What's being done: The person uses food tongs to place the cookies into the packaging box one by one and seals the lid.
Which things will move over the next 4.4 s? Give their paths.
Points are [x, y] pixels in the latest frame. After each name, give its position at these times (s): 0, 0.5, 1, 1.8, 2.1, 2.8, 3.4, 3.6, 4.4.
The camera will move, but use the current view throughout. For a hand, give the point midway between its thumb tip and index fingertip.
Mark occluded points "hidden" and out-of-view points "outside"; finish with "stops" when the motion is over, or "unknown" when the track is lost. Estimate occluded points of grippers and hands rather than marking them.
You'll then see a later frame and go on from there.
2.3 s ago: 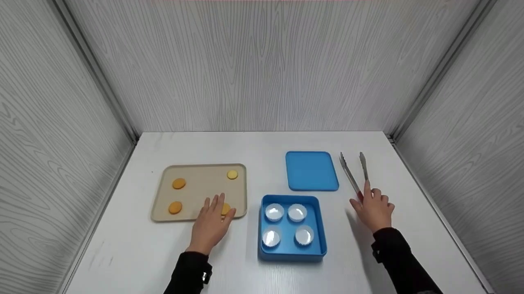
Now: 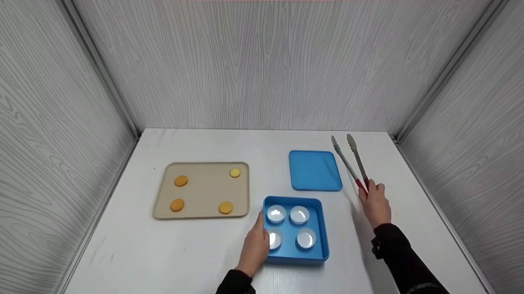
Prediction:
metal tongs with red handles: [354, 168] [308, 165] [277, 183] [269, 189] [270, 189] [285, 186] [299, 181] [305, 180] [306, 176]
beige tray: [203, 189] [203, 189] [203, 189] [203, 189] [205, 189] [222, 182] [238, 177] [245, 176] [250, 175]
small pale yellow cookie: [235, 172] [235, 172] [235, 172] [235, 172] [237, 172] [254, 170] [269, 165] [275, 164] [279, 163]
round golden cookie: [225, 207] [225, 207] [225, 207] [225, 207] [228, 207] [241, 202] [259, 195] [265, 195] [271, 193]
round orange cookie: [181, 180] [181, 180] [181, 180] [181, 180] [183, 180] [202, 171] [219, 167] [225, 165] [229, 165]
right hand: [360, 182] [321, 179] [294, 191] [282, 194] [284, 194] [301, 194] [314, 187] [320, 188] [318, 183]

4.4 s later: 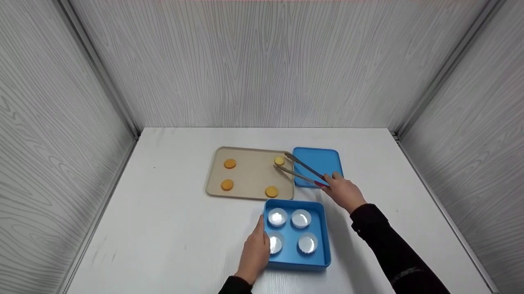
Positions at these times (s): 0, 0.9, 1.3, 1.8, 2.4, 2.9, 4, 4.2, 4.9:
metal tongs with red handles: [306, 173] [307, 173] [307, 174] [315, 180] [328, 210] [334, 227] [329, 231] stops
small pale yellow cookie: [279, 161] [284, 160] [285, 161] hidden hidden hidden hidden hidden [294, 220]
right hand: [319, 181] [317, 181] [320, 182] [331, 190] [350, 222] [357, 241] [352, 245] stops

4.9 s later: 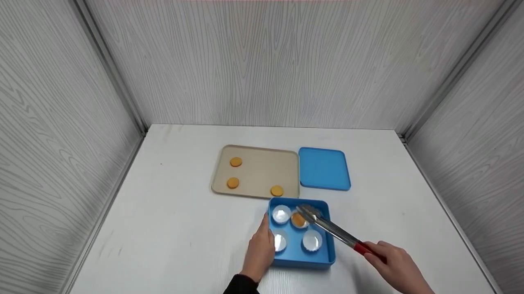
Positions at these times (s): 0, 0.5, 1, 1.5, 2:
metal tongs with red handles: [337, 231] [343, 221] [333, 206] [317, 195] [310, 192]
right hand: [357, 246] [362, 236] [352, 218] [337, 205] [326, 198]

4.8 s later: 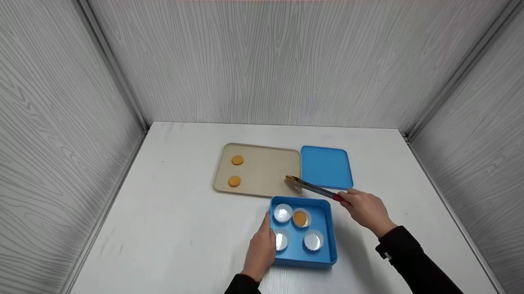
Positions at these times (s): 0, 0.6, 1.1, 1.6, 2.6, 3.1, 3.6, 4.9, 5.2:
metal tongs with red handles: [318, 190] [321, 190] [325, 194] [322, 209] [317, 223] [316, 223] [316, 224] [319, 216] [319, 211]
round golden cookie: [291, 178] [293, 177] [292, 177] [288, 190] [282, 206] [283, 208] [284, 208] [280, 218] [280, 218]
right hand: [336, 197] [341, 198] [346, 205] [347, 218] [341, 231] [339, 232] [339, 232] [342, 227] [342, 223]

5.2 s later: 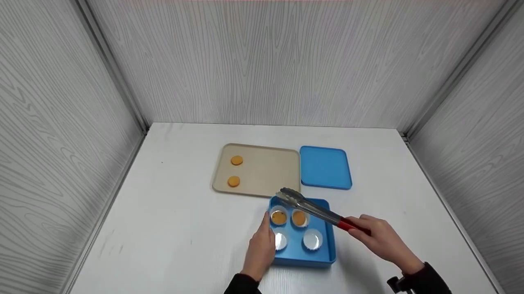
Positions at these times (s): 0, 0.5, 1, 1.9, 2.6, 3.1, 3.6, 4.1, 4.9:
metal tongs with red handles: [318, 211] [313, 201] [303, 189] [316, 185] [316, 184] [326, 182] [326, 179] [309, 172] [279, 173]
beige tray: [257, 171] [257, 171] [257, 171] [257, 171] [257, 170] [270, 170] [276, 170] stops
blue square lid: [326, 167] [326, 167] [326, 167] [326, 167] [326, 167] [335, 165] stops
round orange cookie: [237, 160] [237, 160] [237, 160] [237, 160] [237, 161] [247, 162] [252, 161] stops
right hand: [340, 222] [335, 211] [323, 198] [330, 197] [332, 195] [341, 193] [340, 190] [324, 182] [291, 180]

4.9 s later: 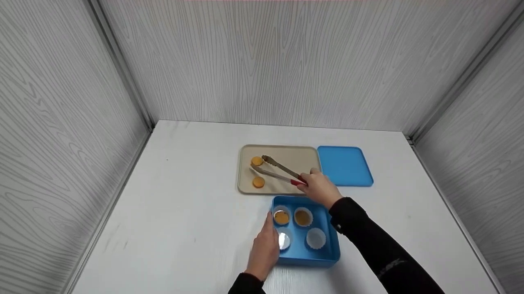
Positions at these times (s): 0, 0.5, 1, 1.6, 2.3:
metal tongs with red handles: [283, 173] [279, 172] [280, 172] [287, 177] [308, 175]
round orange cookie: [257, 161] [257, 161] [257, 162] [260, 165] [280, 157]
right hand: [295, 181] [291, 180] [292, 180] [299, 185] [324, 186]

